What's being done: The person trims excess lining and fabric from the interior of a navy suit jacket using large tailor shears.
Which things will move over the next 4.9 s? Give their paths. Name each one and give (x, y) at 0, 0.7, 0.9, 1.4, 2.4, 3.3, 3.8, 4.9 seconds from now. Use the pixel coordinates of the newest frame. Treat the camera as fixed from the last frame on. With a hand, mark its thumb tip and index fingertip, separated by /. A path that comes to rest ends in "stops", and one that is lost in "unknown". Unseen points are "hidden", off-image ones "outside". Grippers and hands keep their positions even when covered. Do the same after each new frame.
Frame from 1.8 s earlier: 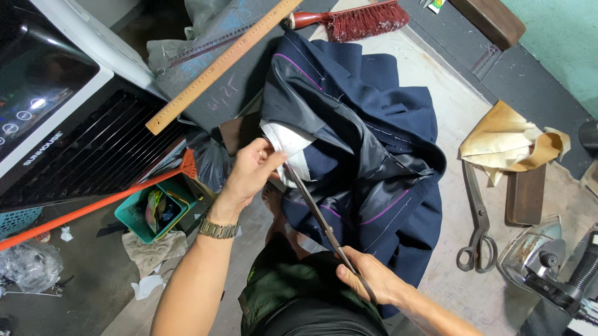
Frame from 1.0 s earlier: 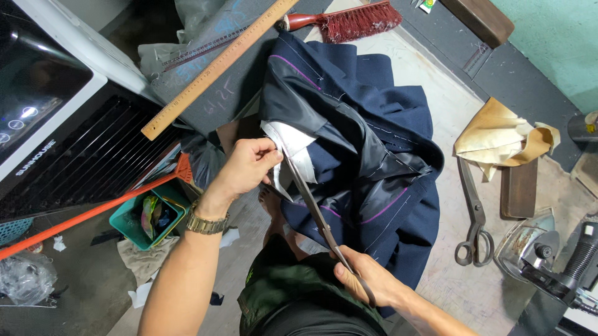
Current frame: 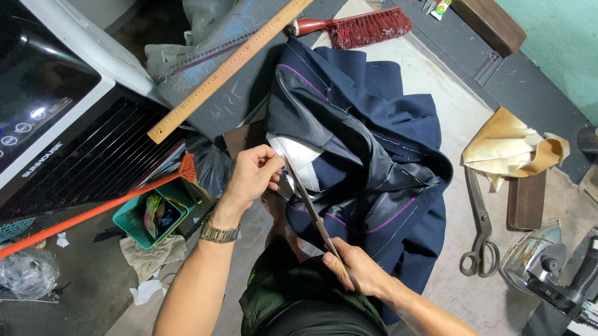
navy suit jacket: (362, 159) (362, 156) (362, 156) (360, 156) (359, 156) (541, 86) (382, 108) (373, 114)
large tailor shears: (320, 224) (318, 221) (318, 221) (315, 219) hidden (479, 271) (428, 253) (449, 197)
left hand: (283, 161)/(281, 166) (278, 148)/(279, 154) (278, 148)/(281, 152) (280, 157)/(277, 163) (263, 139)/(272, 149) outside (399, 200)/(397, 198) (386, 239)/(382, 242)
right hand: (323, 256)/(324, 256) (319, 252)/(333, 258) (318, 251)/(332, 257) (316, 250)/(327, 254) (324, 265)/(339, 267) (450, 299)/(442, 286) (412, 282)/(406, 277) (415, 223)/(435, 213)

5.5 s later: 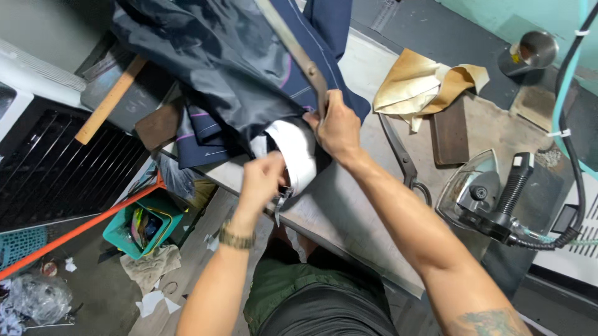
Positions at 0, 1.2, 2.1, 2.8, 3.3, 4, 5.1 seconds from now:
navy suit jacket: (248, 79) (254, 94) (260, 93) (256, 93) (257, 90) (257, 89) (255, 83)
large tailor shears: (315, 75) (305, 254) (298, 242) (303, 238) (303, 235) (304, 232) (305, 229)
left hand: (282, 158)/(287, 167) (289, 183)/(286, 188) (290, 182)/(285, 187) (291, 158)/(293, 166) (290, 156)/(289, 166) (290, 157)/(289, 168) (311, 121)/(289, 120)
right hand: (307, 117)/(327, 104) (307, 291)/(315, 300) (292, 268)/(298, 273) (297, 264)/(306, 272) (297, 258)/(299, 262) (299, 255)/(299, 257) (302, 258)/(313, 263)

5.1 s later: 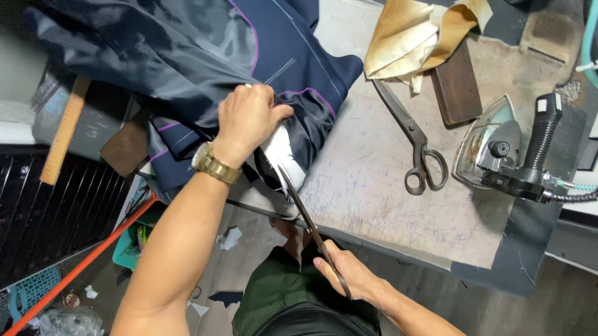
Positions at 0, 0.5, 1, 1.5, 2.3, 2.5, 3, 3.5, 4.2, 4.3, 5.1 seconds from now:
navy suit jacket: (215, 79) (212, 80) (212, 77) (213, 76) (210, 74) (210, 74) (205, 78) (199, 86) (193, 78) (192, 77) (195, 66)
large tailor shears: (312, 228) (317, 227) (315, 208) (322, 207) (313, 199) (314, 198) (313, 238) outside (259, 328) stops
left hand: (292, 110)/(266, 114) (266, 142)/(273, 146) (266, 143)/(270, 150) (269, 143)/(271, 150) (270, 142)/(273, 148) (269, 141)/(272, 147) (271, 167)/(281, 167) (278, 197)/(276, 210) (236, 163)/(235, 145) (229, 158)/(226, 146) (217, 125)/(227, 128)
right hand: (316, 260)/(328, 262) (322, 261)/(333, 263) (319, 256)/(328, 257) (321, 254)/(333, 256) (321, 249)/(330, 250) (321, 249)/(333, 251) (339, 266)/(348, 261) (337, 256)/(351, 260) (354, 193)/(344, 176) (291, 177)/(270, 167) (254, 105)/(258, 108)

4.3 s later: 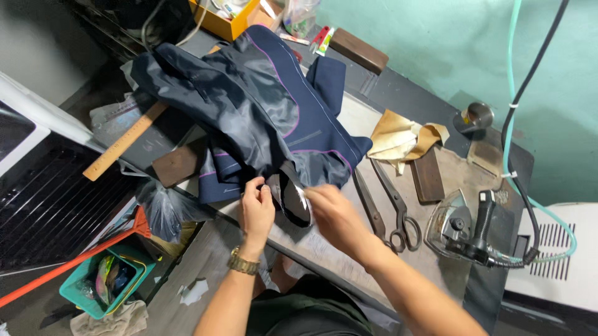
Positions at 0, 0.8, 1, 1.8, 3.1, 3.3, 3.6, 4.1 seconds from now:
navy suit jacket: (257, 124) (255, 119) (256, 127) (293, 130) (295, 134) (303, 131) (306, 134) (306, 141)
large tailor shears: (376, 218) (376, 218) (376, 218) (376, 218) (376, 218) (376, 218) (376, 218) (414, 228)
left hand: (263, 187)/(263, 178) (255, 163)/(262, 167) (245, 135)/(247, 135) (290, 151)/(300, 141) (289, 164)/(290, 162) (298, 139)/(297, 133) (273, 154)/(281, 161) (310, 190)/(305, 190)
right hand: (314, 208)/(302, 196) (289, 154)/(291, 157) (284, 155)/(296, 160) (339, 150)/(336, 145) (316, 160)/(310, 161) (349, 147)/(344, 143) (363, 188)/(366, 181) (380, 258)/(383, 252)

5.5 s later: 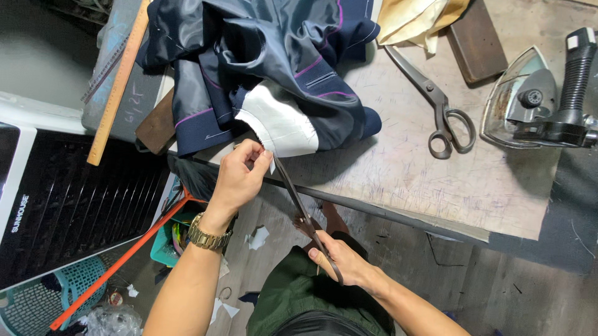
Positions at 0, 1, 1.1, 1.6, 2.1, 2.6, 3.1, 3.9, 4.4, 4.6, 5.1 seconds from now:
navy suit jacket: (266, 70) (265, 70) (264, 71) (265, 70) (265, 69) (261, 69) (257, 64) (252, 64) (246, 61) (245, 59) (242, 54)
large tailor shears: (307, 222) (319, 229) (317, 229) (311, 222) (309, 217) (310, 216) (311, 213) (310, 211) (309, 203) stops
left hand: (269, 153)/(264, 162) (293, 155)/(295, 140) (291, 154)/(294, 145) (287, 154)/(286, 148) (285, 151)/(278, 162) (282, 152)/(279, 161) (280, 152)/(278, 159) (279, 149)/(277, 152) (272, 143)/(269, 153) (273, 143)/(268, 153) (262, 124)/(267, 137)
right hand: (309, 251)/(308, 243) (319, 267)/(321, 264) (318, 266)/(322, 266) (312, 258)/(322, 260) (307, 249)/(305, 237) (308, 244)/(315, 245) (315, 243)/(322, 245) (318, 244)/(324, 244) (319, 237)/(320, 231) (323, 238)/(327, 235) (323, 236)/(328, 232)

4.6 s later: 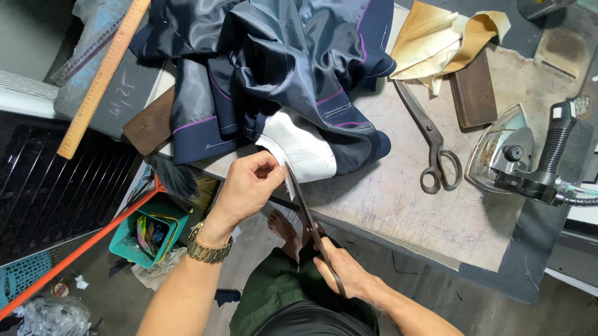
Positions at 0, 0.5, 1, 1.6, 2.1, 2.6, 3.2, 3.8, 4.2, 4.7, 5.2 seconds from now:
navy suit jacket: (268, 81) (266, 75) (266, 75) (264, 73) (262, 72) (259, 72) (256, 65) (254, 63) (254, 64) (251, 62) (256, 62)
large tailor shears: (314, 231) (314, 227) (311, 225) (310, 223) (313, 220) (313, 212) (312, 204) (314, 198) (312, 198) (310, 194) (313, 191)
left hand: (286, 169)/(280, 179) (277, 149)/(280, 162) (275, 150)/(272, 167) (273, 148)/(270, 166) (266, 142)/(270, 153) (263, 143)/(269, 147) (253, 128)/(264, 135) (251, 127)/(260, 134) (255, 128)/(262, 136) (243, 116)/(255, 126) (246, 115)/(255, 130)
right hand: (316, 260)/(320, 256) (316, 257)/(320, 253) (314, 255)/(312, 248) (311, 250)/(313, 246) (317, 249)/(320, 246) (322, 244)/(322, 237) (319, 235)/(318, 226) (324, 229)/(331, 227) (323, 228)/(329, 227) (319, 224)/(330, 224) (326, 220)/(332, 221)

